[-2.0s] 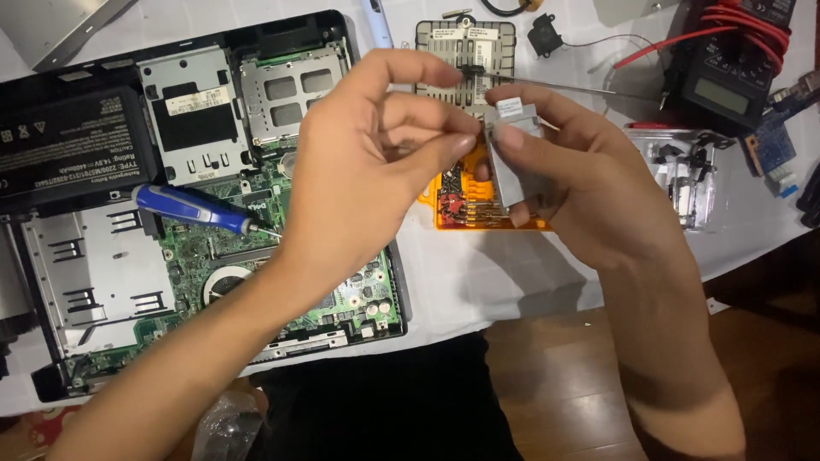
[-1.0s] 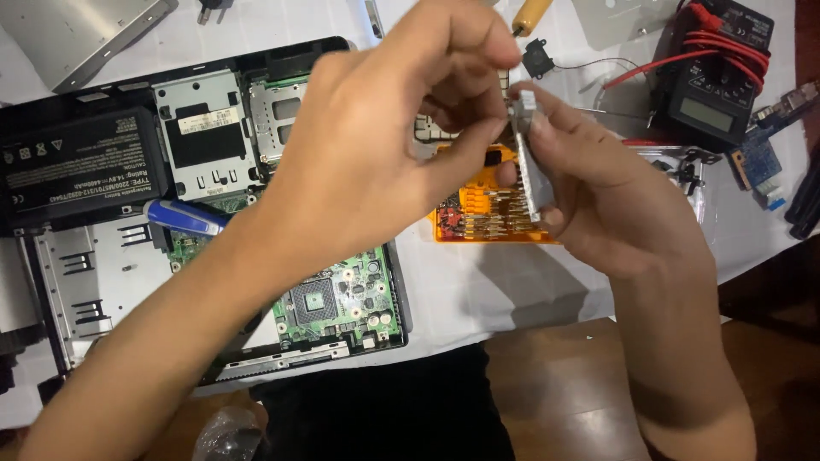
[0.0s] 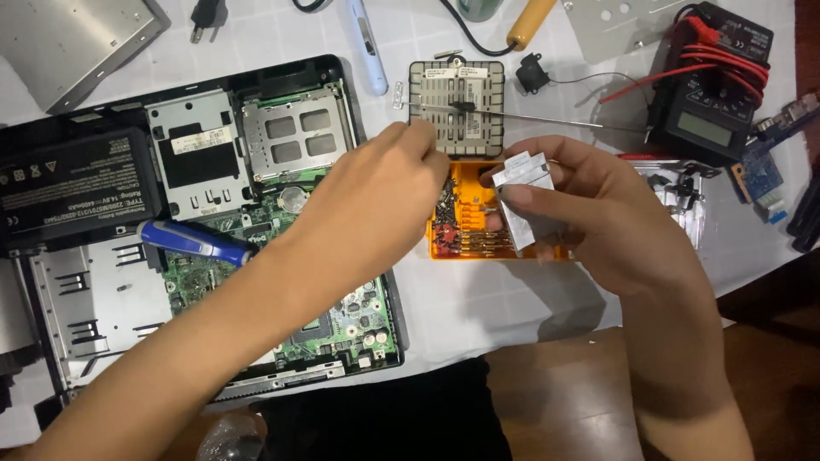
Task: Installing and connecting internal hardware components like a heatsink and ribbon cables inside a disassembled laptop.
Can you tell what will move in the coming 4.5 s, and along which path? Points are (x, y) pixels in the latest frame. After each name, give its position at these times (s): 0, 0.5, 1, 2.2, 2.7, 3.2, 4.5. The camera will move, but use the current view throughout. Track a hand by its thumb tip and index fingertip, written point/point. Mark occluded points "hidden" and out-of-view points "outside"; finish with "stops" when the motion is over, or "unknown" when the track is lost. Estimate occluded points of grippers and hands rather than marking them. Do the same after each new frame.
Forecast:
silver finned heatsink: (527, 205) (525, 212) (528, 225) (489, 216) (485, 217) (492, 215) (507, 193)
left hand: (383, 185)/(412, 187) (415, 186)/(428, 179) (443, 167)/(446, 187) (387, 191)/(402, 191) (452, 213)/(462, 206) (466, 219)/(471, 217) (427, 176)/(436, 175)
right hand: (513, 196)/(509, 154) (509, 207)/(504, 165) (512, 219)/(508, 180) (492, 173)/(468, 166) (497, 168)/(480, 160) (500, 169)/(481, 158) (517, 148)/(506, 143)

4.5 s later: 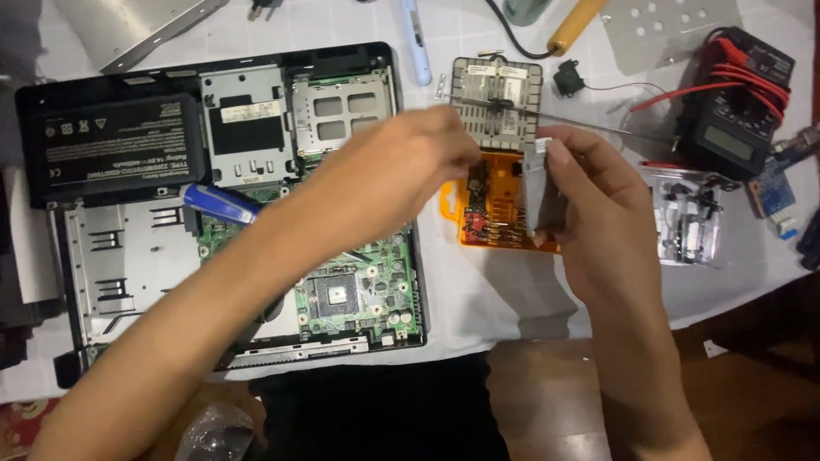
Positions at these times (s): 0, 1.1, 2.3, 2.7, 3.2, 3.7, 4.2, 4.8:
silver finned heatsink: (539, 187) (535, 193) (533, 197) (529, 193) (521, 198) (400, 264) (339, 284) (238, 289)
left hand: (465, 164)/(471, 165) (353, 179)/(374, 199) (384, 182)/(371, 213) (382, 182)/(375, 197) (382, 186)/(382, 192) (302, 236)/(304, 243) (233, 247)/(241, 239) (168, 263)/(163, 250)
right hand: (554, 144)/(542, 139) (552, 153)/(538, 143) (546, 155)/(535, 145) (544, 152)/(532, 142) (540, 154)/(527, 147) (359, 218)/(348, 220) (302, 237)/(290, 248) (195, 244)/(191, 264)

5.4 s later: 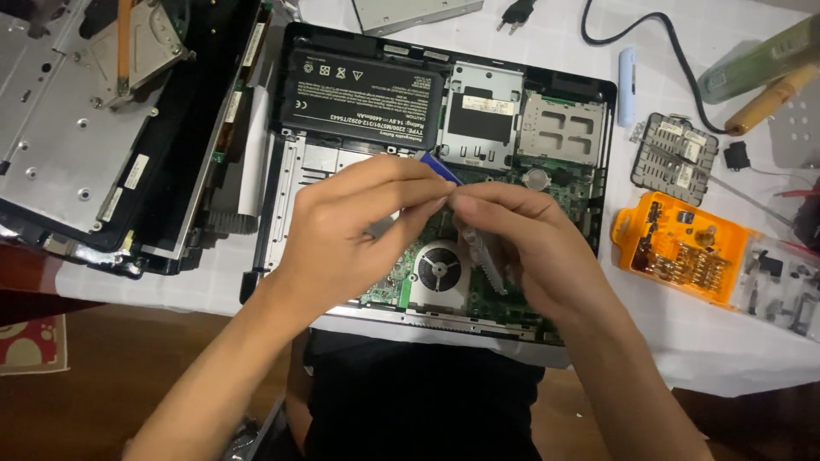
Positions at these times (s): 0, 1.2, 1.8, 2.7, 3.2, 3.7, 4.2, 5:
silver finned heatsink: (482, 248) (476, 247) (470, 224) (470, 234) (468, 237) (478, 247) (478, 242) (449, 200)
left hand: (438, 200)/(448, 189) (424, 199)/(434, 187) (415, 191)/(404, 165) (428, 218)/(405, 202) (437, 227)/(417, 202) (450, 244)/(414, 207) (448, 241)/(414, 207) (358, 203)/(361, 182)
right hand: (461, 202)/(445, 205) (452, 205)/(438, 207) (466, 186)/(434, 167) (464, 225)/(469, 188) (464, 227)/(472, 193) (468, 253)/(467, 220) (468, 243)/(468, 228) (447, 191)/(426, 185)

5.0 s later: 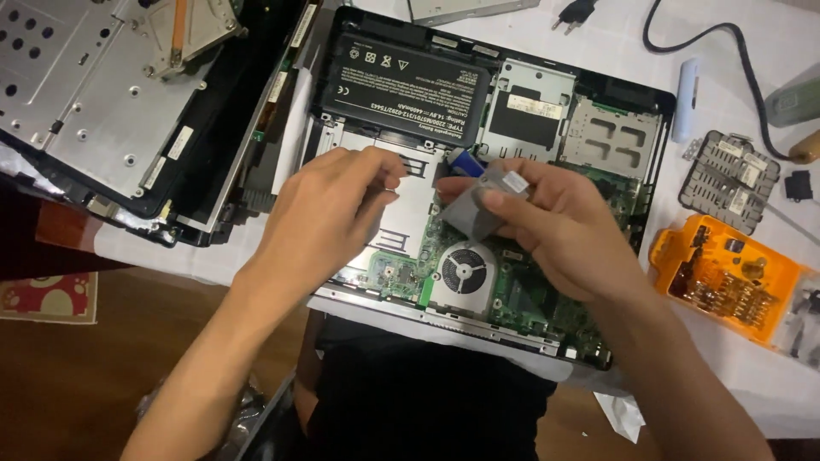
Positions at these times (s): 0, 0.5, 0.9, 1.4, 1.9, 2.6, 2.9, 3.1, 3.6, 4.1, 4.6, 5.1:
silver finned heatsink: (484, 205) (520, 188) (544, 203) (545, 216) (526, 234) (521, 243) (523, 242) (522, 241) (520, 243) (517, 248) (513, 249) (519, 248)
left hand: (390, 198)/(396, 177) (500, 194)/(473, 173) (507, 196)/(468, 187) (523, 210)/(488, 174) (520, 213)/(505, 189) (510, 221)/(517, 184) (507, 212)/(516, 192) (520, 213)/(545, 198) (518, 212)/(546, 189) (525, 222)/(545, 200) (528, 227)/(538, 212) (512, 207)/(544, 200)
right hand: (484, 196)/(462, 187) (510, 188)/(503, 173) (525, 214)/(529, 188) (530, 224)/(535, 200) (509, 230)/(493, 208) (506, 241)/(487, 215) (507, 239)/(489, 213) (516, 238)/(492, 214) (517, 238)/(496, 197) (518, 242)/(503, 224) (517, 251)/(498, 210) (523, 243)/(506, 224)

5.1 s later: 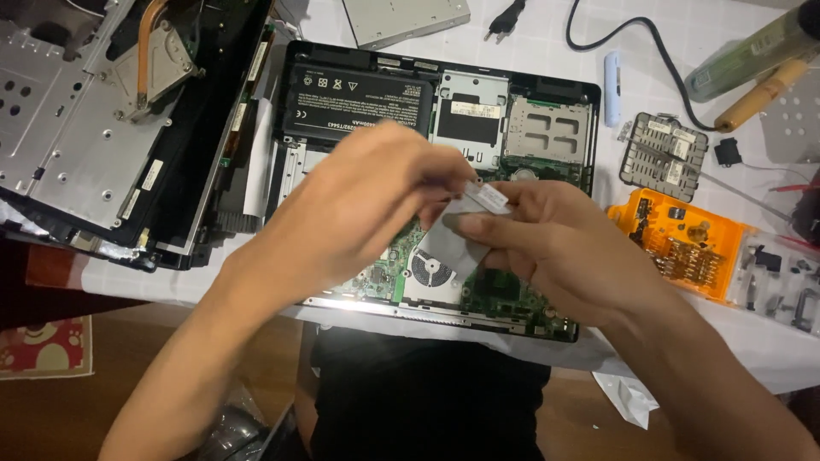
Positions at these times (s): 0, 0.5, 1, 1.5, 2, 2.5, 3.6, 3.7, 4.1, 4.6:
silver finned heatsink: (463, 232) (459, 244) (472, 255) (483, 290) (491, 289) (499, 252) (518, 194) (519, 204) (525, 193) (587, 147)
blue-handled screwdriver: (421, 165) (421, 165) (421, 165) (421, 165) (421, 165) (421, 165) (421, 165) (421, 165) (421, 165) (484, 190)
left hand: (437, 192)/(461, 182) (444, 202)/(465, 199) (454, 210)/(502, 175) (471, 251)/(517, 230) (491, 261)/(523, 240) (483, 191)/(526, 155) (481, 158)/(479, 172) (496, 169)/(485, 178) (460, 205)/(468, 161) (440, 212)/(431, 188)
right hand: (462, 226)/(450, 213) (457, 235)/(456, 229) (469, 242)/(460, 235) (476, 272)/(451, 264) (487, 268)/(463, 262) (504, 243)/(470, 233) (533, 234)/(484, 201) (532, 273)/(481, 211) (538, 195)/(505, 194) (577, 173)/(566, 166)

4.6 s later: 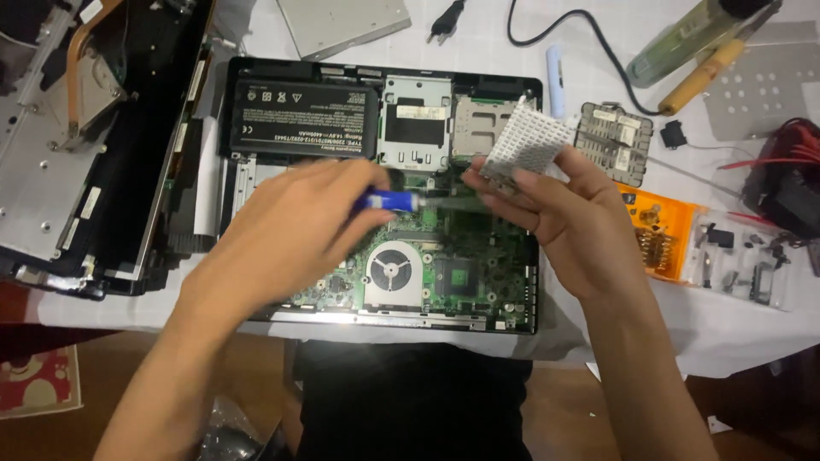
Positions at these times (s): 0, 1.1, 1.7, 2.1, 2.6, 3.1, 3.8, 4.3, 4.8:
silver finned heatsink: (524, 147) (532, 106) (534, 112) (545, 178) (546, 269) (527, 249) (443, 225) (435, 209) (456, 200)
blue-handled screwdriver: (400, 201) (387, 191) (397, 193) (387, 216) (395, 240) (398, 260) (394, 188) (362, 211) (377, 190)
left hand: (389, 221)/(381, 197) (393, 202)/(411, 156) (394, 201)/(422, 172) (413, 235)/(401, 221) (410, 252)/(427, 237) (442, 277)/(433, 259) (400, 195)/(407, 181) (410, 220)/(408, 183) (439, 174)/(459, 162)
right hand: (517, 173)/(507, 167) (511, 139)/(567, 179) (510, 141)/(511, 149) (520, 176)/(526, 155) (552, 321)/(535, 223) (512, 225)/(511, 204) (458, 215)/(459, 168) (430, 215)/(424, 195) (436, 210)/(447, 171)

